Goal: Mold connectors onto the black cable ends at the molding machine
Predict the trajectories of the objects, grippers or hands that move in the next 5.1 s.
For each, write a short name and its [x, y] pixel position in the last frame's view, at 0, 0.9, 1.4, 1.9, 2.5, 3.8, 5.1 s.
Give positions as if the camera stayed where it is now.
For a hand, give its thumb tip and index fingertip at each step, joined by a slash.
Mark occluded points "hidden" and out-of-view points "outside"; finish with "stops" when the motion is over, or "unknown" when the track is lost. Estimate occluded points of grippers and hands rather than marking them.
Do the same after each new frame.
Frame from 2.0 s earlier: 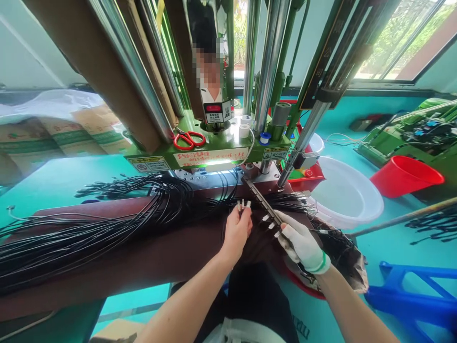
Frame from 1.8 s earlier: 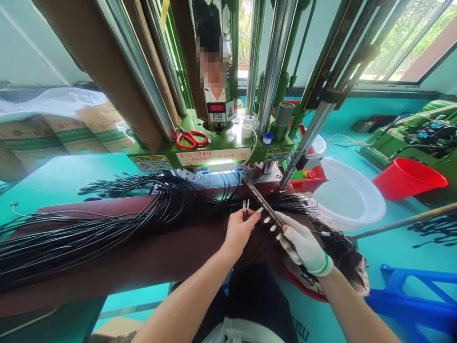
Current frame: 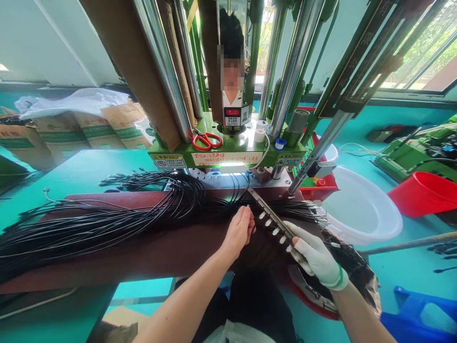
metal connector fixture bar: [278, 224] [275, 223] [280, 211] [257, 195] [251, 193] [241, 190] [240, 191]
small bunch of black cables with metal tips: [267, 233] [264, 239] [273, 224] [254, 209] stops
left hand: [253, 207]/[253, 221] [256, 209]/[247, 224] [262, 233]/[259, 215] [227, 239]/[231, 238] [224, 186]/[226, 182] [229, 192]/[229, 194] [229, 192]/[229, 194]
right hand: [293, 236]/[283, 222] [291, 241]/[279, 226] [296, 219]/[288, 218] [268, 195]/[265, 196] [264, 185]/[262, 187] stops

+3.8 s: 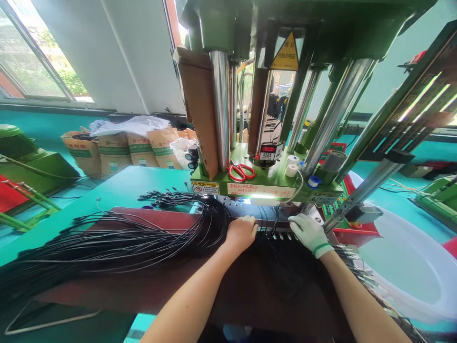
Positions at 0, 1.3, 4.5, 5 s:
small bunch of black cables with molded plugs: [268, 219] [268, 219] [275, 219] [266, 246]
small bunch of black cables with metal tips: [276, 247] [278, 247] [286, 249] [286, 249]
left hand: [256, 225]/[255, 227] [256, 225]/[255, 227] [277, 202]/[285, 204] [276, 251]/[278, 258]
right hand: [292, 221]/[289, 221] [295, 221]/[290, 219] [283, 180]/[279, 185] [286, 192]/[285, 195]

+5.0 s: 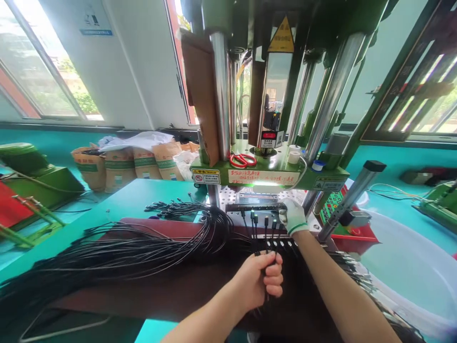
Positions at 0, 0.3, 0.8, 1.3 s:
metal connector fixture bar: [258, 207] [267, 203] [276, 226] [273, 228]
small bunch of black cables with molded plugs: [265, 250] [263, 291] [190, 212] [205, 212]
left hand: [275, 254]/[276, 260] [274, 292]/[278, 311] [185, 203]/[184, 205] [195, 203]/[197, 218]
right hand: [284, 200]/[283, 202] [290, 202]/[290, 207] [302, 217]/[300, 218] [300, 229]/[294, 227]

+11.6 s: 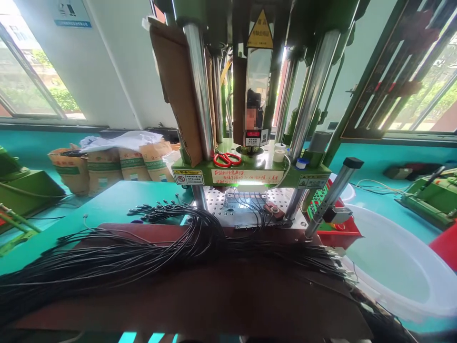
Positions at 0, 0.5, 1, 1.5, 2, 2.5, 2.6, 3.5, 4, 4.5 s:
large bundle of black cables: [139, 259] [139, 259] [139, 259] [139, 259] [139, 259] [127, 268] [125, 274] [122, 279] [120, 283] [120, 283]

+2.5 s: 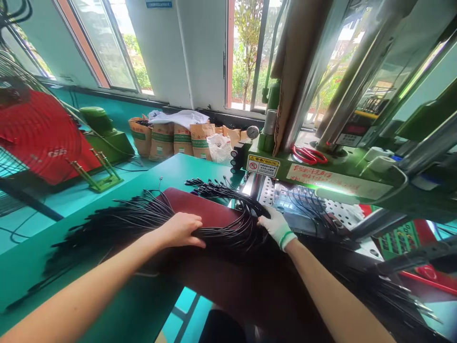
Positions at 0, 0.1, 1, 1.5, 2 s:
large bundle of black cables: [189, 234] [190, 240] [195, 247] [200, 253] [200, 253]
left hand: [205, 244]/[195, 234] [200, 252]/[186, 244] unknown
right hand: [258, 216]/[255, 209] [258, 212]/[255, 207] [262, 212]/[262, 208] [290, 203]/[286, 200] [289, 198]/[288, 196]

